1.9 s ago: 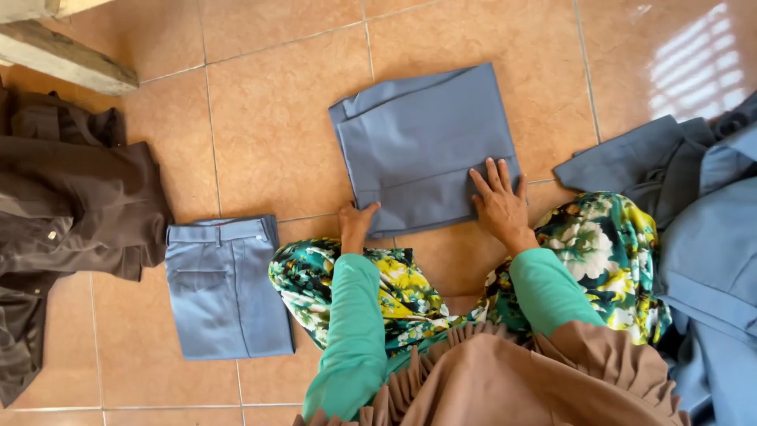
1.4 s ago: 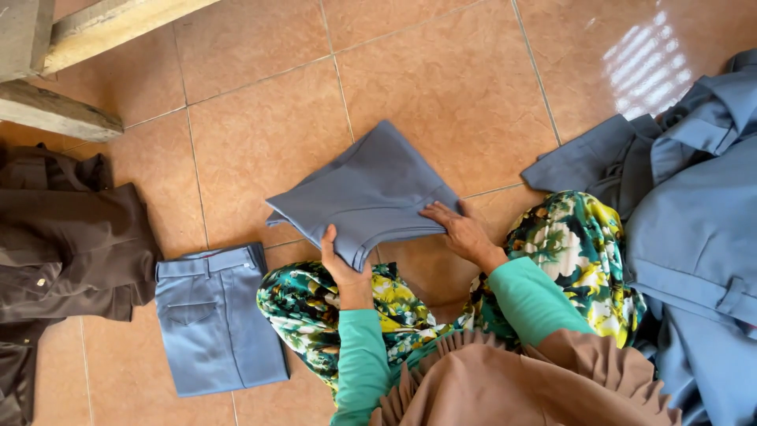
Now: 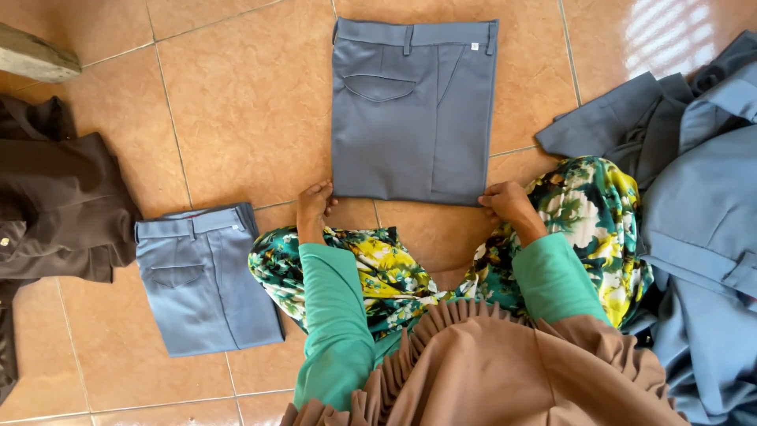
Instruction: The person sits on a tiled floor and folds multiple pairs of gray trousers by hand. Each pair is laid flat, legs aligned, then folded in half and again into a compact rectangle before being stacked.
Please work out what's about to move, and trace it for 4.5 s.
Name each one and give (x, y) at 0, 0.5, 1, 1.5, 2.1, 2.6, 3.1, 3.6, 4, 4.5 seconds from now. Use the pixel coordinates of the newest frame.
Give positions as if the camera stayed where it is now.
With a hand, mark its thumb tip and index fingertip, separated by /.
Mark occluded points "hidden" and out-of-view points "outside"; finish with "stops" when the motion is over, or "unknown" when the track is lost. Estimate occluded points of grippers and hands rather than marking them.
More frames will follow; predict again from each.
gray-blue trousers: (413, 112) (412, 113) (403, 115) (379, 146) (118, 265) (203, 280) (195, 282) stops
left hand: (331, 186)/(328, 180) (330, 183)/(333, 185) (386, 176)/(373, 188) (358, 205)/(348, 199) (138, 355)/(123, 343) (236, 346)/(225, 349) (234, 344)/(196, 365) (199, 243)/(160, 243) (324, 152)/(292, 128) (466, 122)/(449, 86)
right hand: (479, 198)/(483, 196) (481, 198)/(486, 196) (456, 206)/(466, 186) (458, 110)/(466, 116) (167, 165)/(165, 132) (244, 222)/(238, 196) (242, 212)/(226, 186) (227, 232)/(198, 210) (351, 152)/(351, 117) (487, 126)/(509, 87)

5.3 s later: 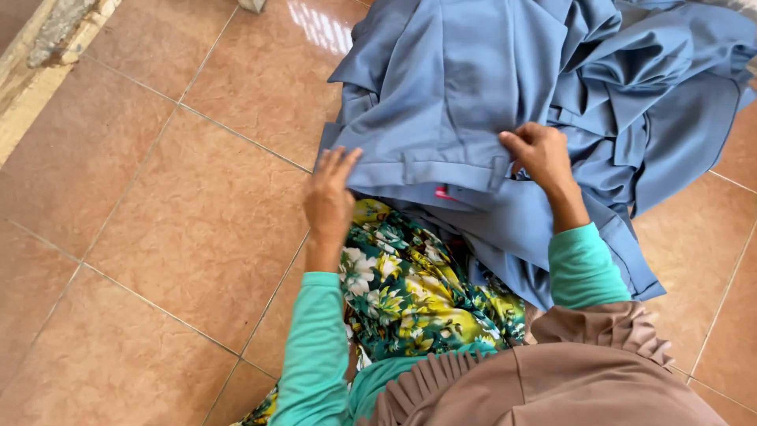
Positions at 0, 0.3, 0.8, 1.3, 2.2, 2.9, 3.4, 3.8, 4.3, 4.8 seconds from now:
gray-blue trousers: (455, 95) (355, 111) (369, 105) (345, 103) (302, 182) (263, 234) (226, 320) (204, 343) (144, 340) (161, 324)
left hand: (339, 188)/(359, 152) (269, 195)/(236, 181) (364, 209)/(335, 204) (309, 206)/(303, 192) (142, 313)/(132, 312) (208, 329)/(232, 328) outside (238, 347)/(204, 330) (80, 393)/(65, 394) (196, 393)/(192, 382)
right hand: (498, 136)/(507, 144) (405, 192)/(379, 151) (327, 130)/(331, 117) (313, 154)/(318, 144) (289, 227)/(285, 234) (234, 331)/(225, 342) (271, 257)/(264, 260) (251, 267)/(248, 262) (239, 183)/(230, 180) (290, 227)/(286, 235)

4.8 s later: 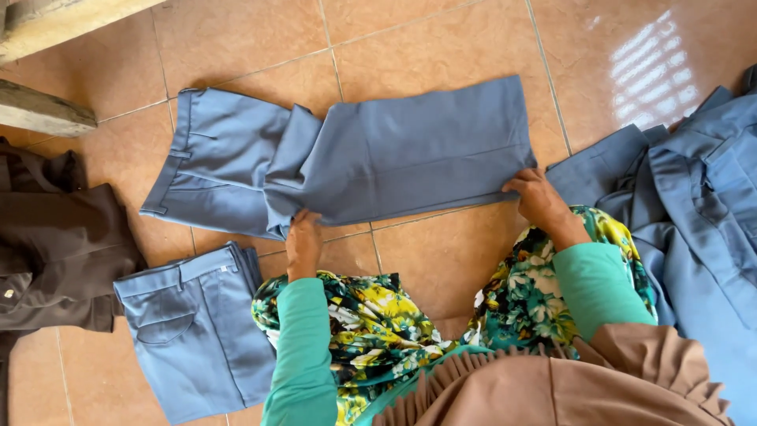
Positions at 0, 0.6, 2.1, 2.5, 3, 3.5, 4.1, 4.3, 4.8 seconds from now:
gray-blue trousers: (349, 160) (348, 161) (345, 163) (340, 162) (397, 183) (371, 177) (353, 175) (349, 177) (420, 176)
left hand: (316, 228)/(320, 218) (423, 224)/(423, 224) (336, 200)/(331, 206) (359, 221)/(364, 229) (424, 210)/(423, 193) (415, 180)/(424, 174) (352, 214)/(335, 203) (355, 224)/(341, 204) (452, 204)/(455, 192)
right hand: (519, 187)/(508, 189) (524, 171)/(537, 163) (525, 177)/(531, 154) (497, 170)/(519, 163) (608, 166)/(595, 136) (459, 175)/(469, 132) (481, 211)/(506, 185) (477, 196)/(492, 172) (473, 163)/(476, 105)

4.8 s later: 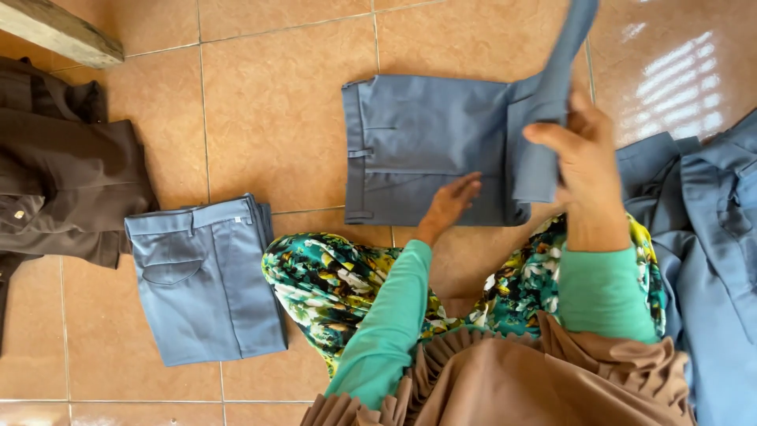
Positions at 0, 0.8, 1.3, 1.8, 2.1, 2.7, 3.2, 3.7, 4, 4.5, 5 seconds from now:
gray-blue trousers: (455, 148) (428, 155) (435, 161) (434, 170) (385, 200) (425, 151) (415, 168) (375, 189) (183, 241) (211, 280) (205, 285)
left hand: (477, 185)/(480, 175) (365, 197)/(341, 188) (393, 213)/(367, 209) (401, 211)/(392, 210) (348, 225)/(349, 212) (447, 221)/(456, 248) (428, 224)/(413, 219) (330, 234)/(332, 219) (162, 317)/(153, 324) (224, 346)/(211, 346) (215, 351)/(187, 372)
right hand: (523, 130)/(535, 73) (463, 222)/(473, 190) (473, 231)/(480, 189) (485, 230)/(484, 187) (464, 235)/(445, 209) (460, 211)/(475, 200) (464, 196)/(475, 188) (448, 130)/(451, 117) (232, 151)/(239, 123) (255, 223)/(266, 207) (261, 215)/(259, 189)

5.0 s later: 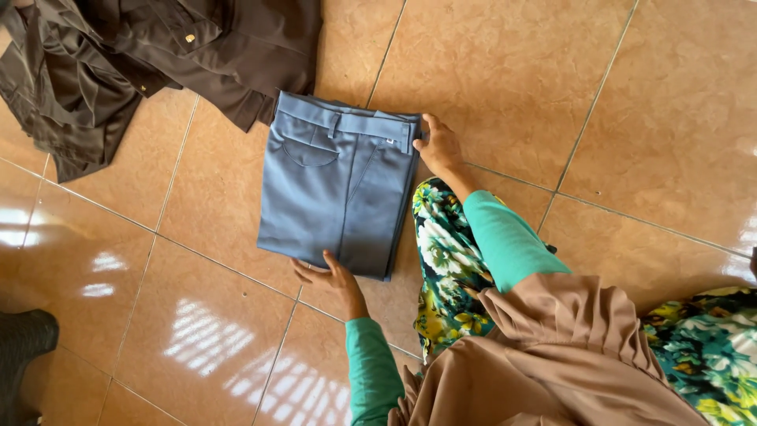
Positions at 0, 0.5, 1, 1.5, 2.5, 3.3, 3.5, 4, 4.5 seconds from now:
left hand: (329, 251)/(296, 257) (386, 145)/(361, 121) (542, 141)/(533, 103) outside outside outside/(713, 212) (725, 249)/(688, 209) outside outside
right hand: (415, 140)/(426, 113) (401, 164)/(398, 126) (552, 158)/(582, 123) outside outside outside outside outside outside

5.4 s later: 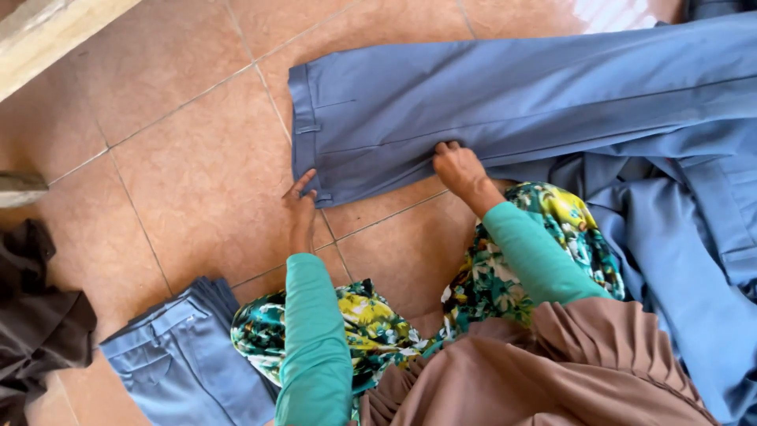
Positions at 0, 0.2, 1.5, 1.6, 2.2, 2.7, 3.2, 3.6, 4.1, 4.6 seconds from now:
gray-blue trousers: (520, 106) (423, 124) (300, 189) (303, 181) (291, 144) (289, 185) (287, 185) (287, 190) (268, 198) (279, 193)
left hand: (315, 191)/(312, 169) (233, 235)/(230, 216) (309, 227)/(352, 225) (317, 207)/(345, 213) (144, 161)/(162, 150) (190, 249)/(212, 252) (319, 239)/(321, 238) (336, 231)/(346, 230) (265, 215)/(271, 210) (265, 231)/(260, 237)
right hand: (443, 163)/(442, 164) (358, 203)/(357, 205) (372, 210)/(379, 213) (375, 212)/(382, 216) (424, 97)/(411, 98) (433, 210)/(420, 208) (441, 177)/(459, 161) (438, 186)/(446, 174) (380, 145)/(391, 144) (420, 195)/(424, 171)

